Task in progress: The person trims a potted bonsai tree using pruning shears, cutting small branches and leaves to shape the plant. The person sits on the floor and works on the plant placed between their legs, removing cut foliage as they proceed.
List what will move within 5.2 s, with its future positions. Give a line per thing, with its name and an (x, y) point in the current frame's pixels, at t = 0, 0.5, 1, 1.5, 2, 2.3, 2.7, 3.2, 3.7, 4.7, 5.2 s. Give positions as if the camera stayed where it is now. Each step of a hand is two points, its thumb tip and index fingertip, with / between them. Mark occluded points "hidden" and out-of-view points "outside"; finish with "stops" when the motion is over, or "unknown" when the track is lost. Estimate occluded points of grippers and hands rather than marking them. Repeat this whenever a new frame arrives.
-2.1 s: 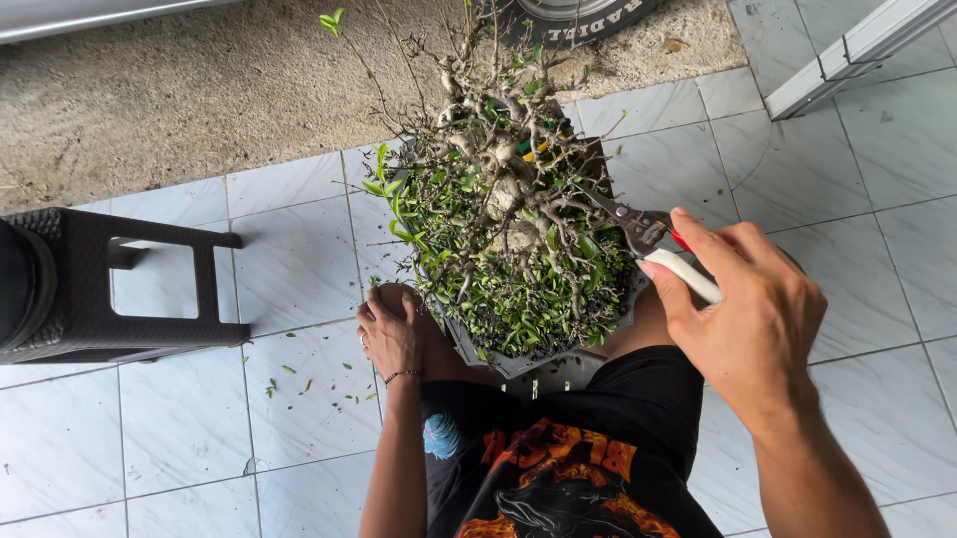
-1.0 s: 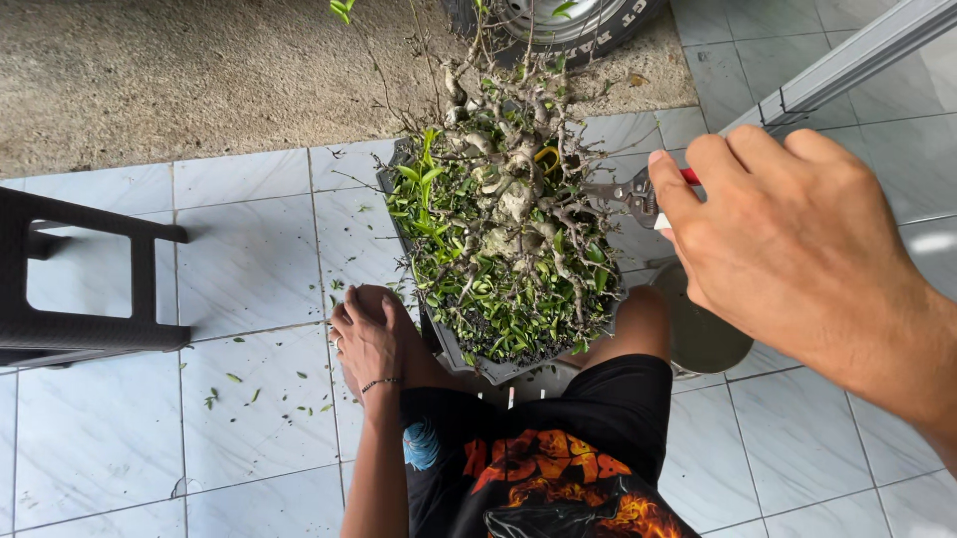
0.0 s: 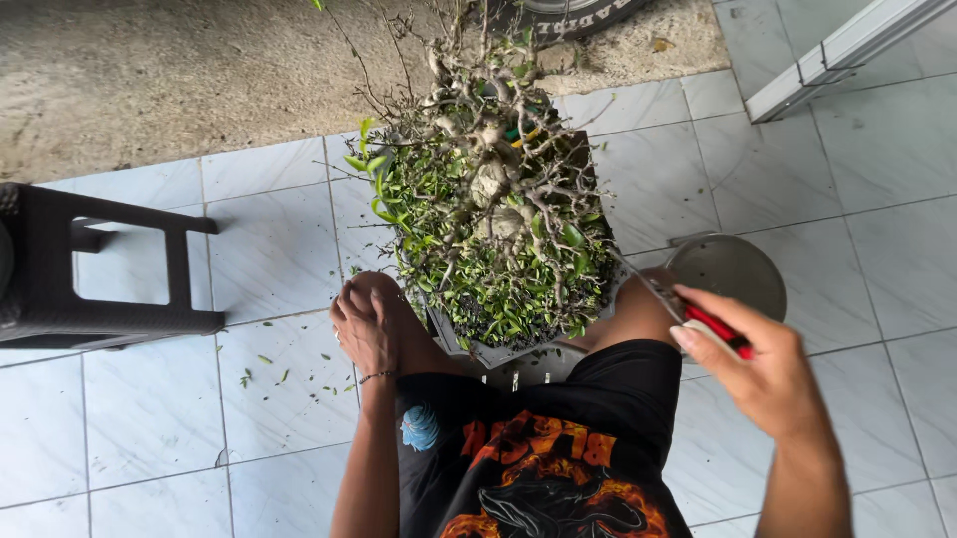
pruning shears with red and white handles: (680, 311) (683, 306) (636, 311) (644, 306) (644, 302) (677, 310) (653, 338) (624, 376) (620, 399) (622, 395) (548, 393)
left hand: (373, 294)/(349, 284) (374, 299)/(353, 289) (375, 299)/(353, 290) (376, 297)/(355, 288) (376, 298)/(355, 289) (374, 300)/(354, 289) (402, 324)/(392, 328) (573, 333)/(566, 313) (551, 340)/(554, 322) (527, 361)/(522, 327) (417, 285)/(406, 257)
right hand: (683, 337)/(680, 293) (677, 328)/(684, 288) (626, 322)/(629, 303) (630, 321)/(659, 297) (632, 317)/(663, 290) (662, 319)/(677, 301) (635, 352)/(673, 331) (637, 390)/(605, 372) (648, 406)/(591, 426) (651, 407)/(592, 410) (560, 408)/(536, 402)

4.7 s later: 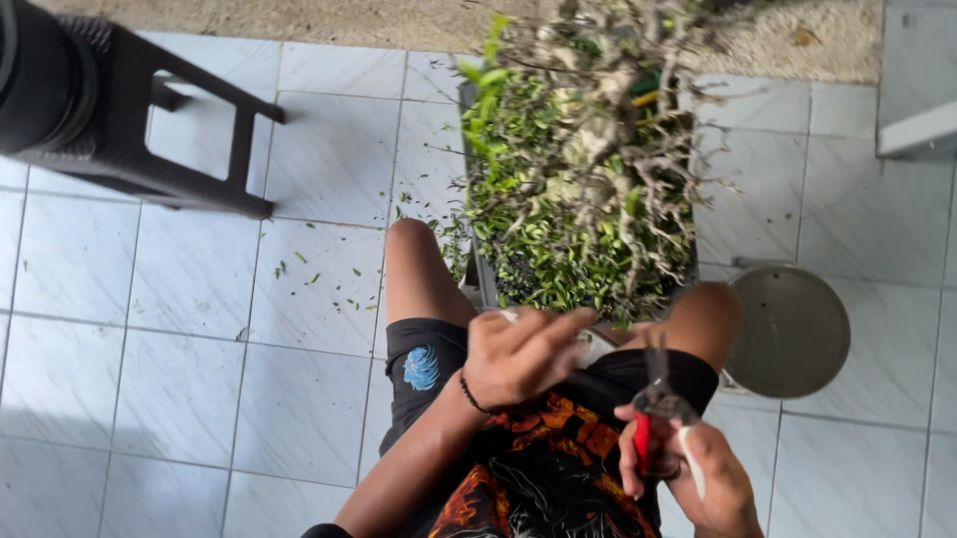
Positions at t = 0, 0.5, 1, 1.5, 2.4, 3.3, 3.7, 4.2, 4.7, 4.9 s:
pruning shears with red and white handles: (661, 409) (579, 381) (552, 360) (535, 277) (532, 281) (535, 286) (529, 274) (533, 269) (549, 280) (542, 279)
left hand: (583, 348)/(588, 311) (484, 234)/(483, 201) (450, 224)/(475, 229) (480, 211)/(478, 186) (487, 207)/(487, 199) (484, 197)/(470, 163) (462, 189)/(468, 173) (479, 189)/(483, 183) (480, 170)/(493, 180) (488, 174)/(501, 171)
right hand: (692, 433)/(622, 413) (588, 400)/(563, 386) (558, 387)/(542, 371) (521, 295)/(528, 301) (518, 295)/(539, 310) (530, 312)/(527, 311) (526, 299)/(521, 296) (532, 289)/(529, 286) (536, 298)/(547, 296) (530, 299)/(546, 291)

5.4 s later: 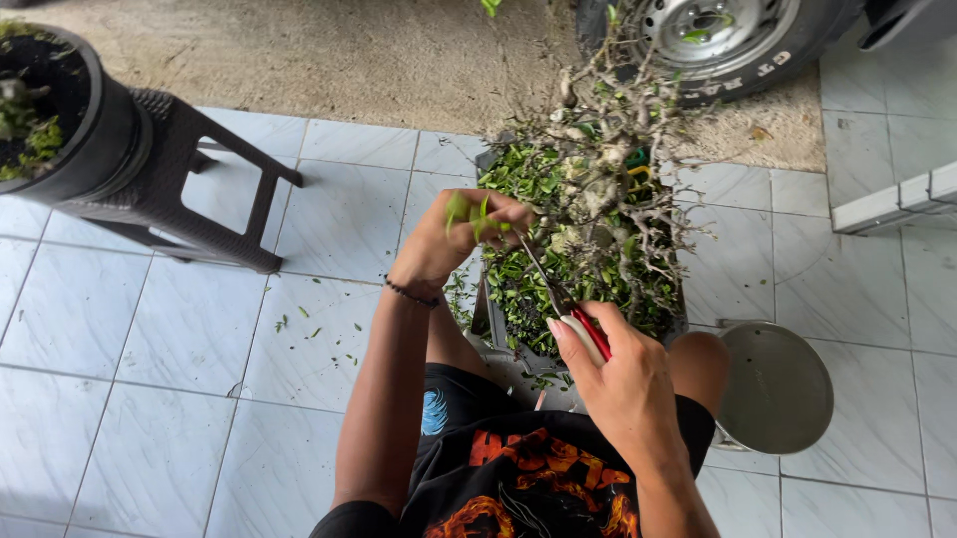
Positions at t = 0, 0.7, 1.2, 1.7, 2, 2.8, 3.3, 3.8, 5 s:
pruning shears with red and white handles: (565, 306) (682, 455) (641, 384) (656, 351) (651, 338) (649, 347) (663, 349) (668, 339) (782, 394)
left hand: (524, 210)/(529, 223) (470, 298)/(443, 283) (605, 278)/(589, 264) (594, 277)/(591, 276) (608, 284)/(599, 261) (618, 263)/(624, 267) (619, 267)/(622, 271) (619, 266)/(620, 273) (617, 310)/(611, 327)
right hand: (558, 329)/(575, 317) (689, 477)/(672, 440) (642, 404)/(628, 387) (642, 378)/(664, 351) (638, 354)/(672, 332) (676, 360)/(613, 366) (689, 358)/(621, 373) (699, 349)/(630, 365) (777, 426)/(753, 370)

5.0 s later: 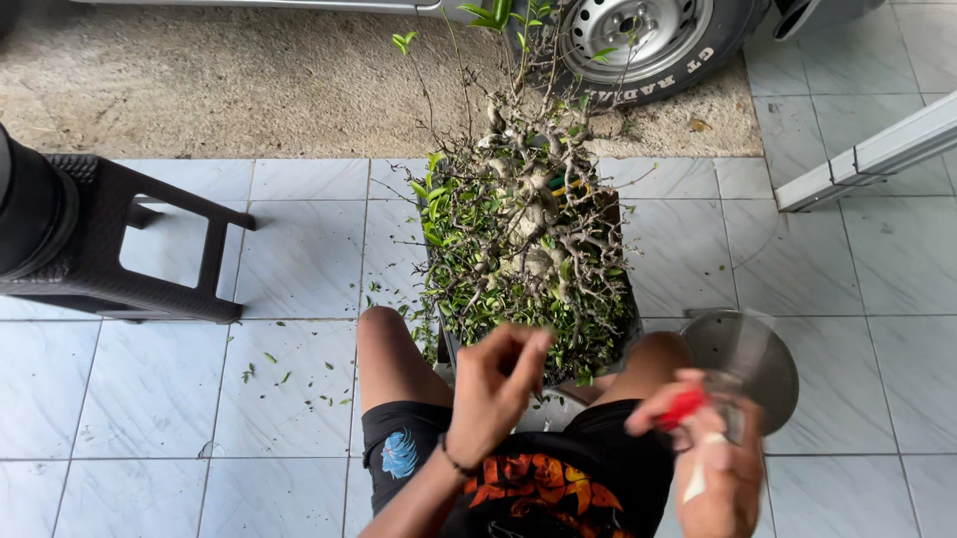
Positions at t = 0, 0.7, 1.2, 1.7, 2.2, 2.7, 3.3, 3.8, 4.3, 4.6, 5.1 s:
pruning shears with red and white handles: (715, 407) (691, 422) (685, 412) (685, 415) (687, 414) (686, 415) (689, 418) (690, 419) (651, 421) (650, 317) (626, 262)
potted bonsai tree: (526, 266) (519, 267) (512, 254) (533, 238) stops
left hand: (549, 341)/(549, 356) (462, 373)/(468, 383) (378, 267)/(392, 278) (414, 325)/(429, 320) (600, 246)/(584, 217) (597, 219)/(586, 223) (589, 228)/(584, 207) (589, 178)/(627, 160) (598, 188)/(636, 151) (605, 183)/(620, 165) (598, 177)/(622, 155)
right hand: (712, 442)/(689, 383) (671, 423)/(701, 423) (664, 419)/(697, 415) (664, 424)/(699, 417) (664, 423)/(699, 415) (665, 422)/(698, 415) (669, 423)/(698, 418) (668, 425)/(700, 421) (637, 435)/(665, 407) (645, 329)/(636, 315) (625, 273)/(612, 260)

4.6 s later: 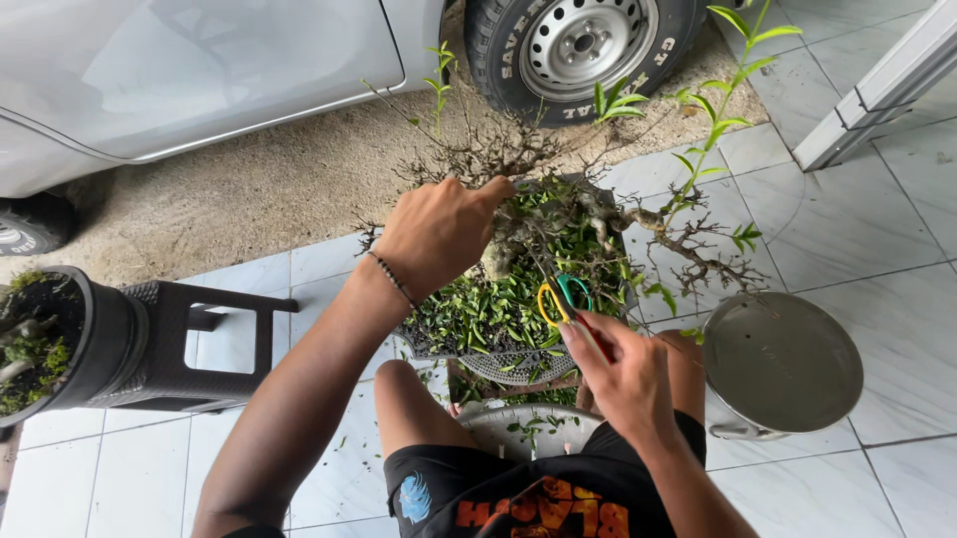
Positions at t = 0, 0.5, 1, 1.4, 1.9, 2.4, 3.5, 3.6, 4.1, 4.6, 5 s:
pruning shears with red and white handles: (580, 321) (544, 274) (556, 290) (565, 292) (560, 295) (610, 315) (615, 365) (620, 380) (606, 452) (575, 466) (574, 466)
left hand: (486, 211)/(500, 192) (475, 209)/(501, 182) (492, 213)/(514, 200) (510, 218)/(518, 211) (518, 209)/(520, 207) (515, 203)/(503, 203) (519, 199)/(515, 212) (504, 198)/(512, 201) (520, 192)/(493, 229) (516, 200)/(505, 207) (513, 185)/(507, 189)
right hand: (568, 335)/(574, 322) (540, 285)/(536, 275) (551, 310)/(545, 304) (563, 309)/(559, 296) (559, 318)/(557, 303) (594, 339)/(630, 305) (599, 384)/(628, 344) (602, 402)/(629, 361) (602, 476)/(611, 435) (574, 488)/(590, 446) (573, 486)/(588, 447)

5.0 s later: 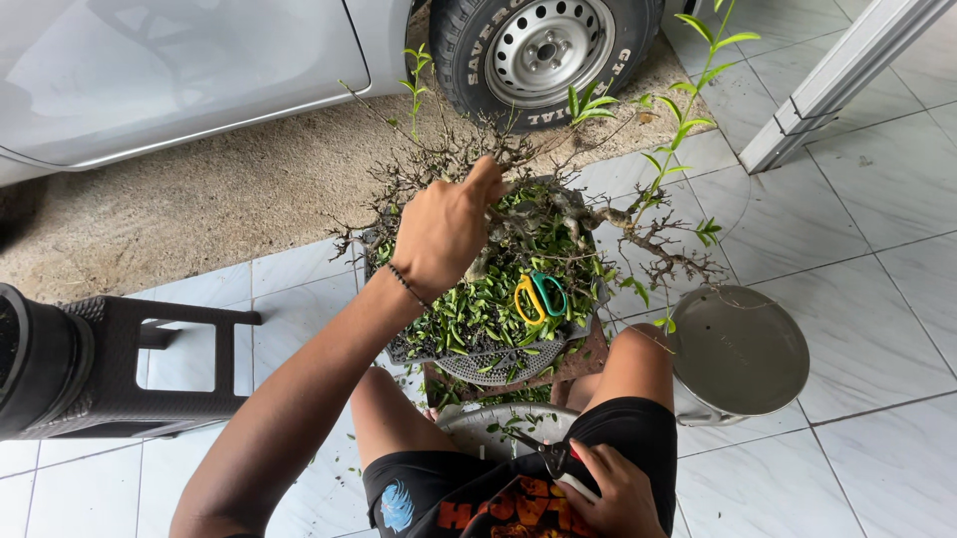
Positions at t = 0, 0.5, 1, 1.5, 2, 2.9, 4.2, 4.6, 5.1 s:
pruning shears with red and white handles: (559, 460) (559, 459) (594, 401) (588, 433) (587, 427) (585, 432) (582, 433) (581, 436) (618, 431)
left hand: (497, 184)/(491, 188) (479, 196)/(472, 222) (433, 261)/(452, 253) (509, 244)/(509, 199) (506, 230)/(499, 216) (513, 228)/(504, 204) (518, 204)/(490, 228) (494, 201)/(494, 217) (482, 197)/(466, 193)
right hand: (559, 480)/(572, 441) (559, 476)/(572, 440) (593, 415)/(585, 394) (586, 454)/(604, 418) (586, 448)/(600, 412) (582, 454)/(598, 415) (578, 457)/(595, 418) (579, 458)/(596, 418) (606, 440)/(612, 409)

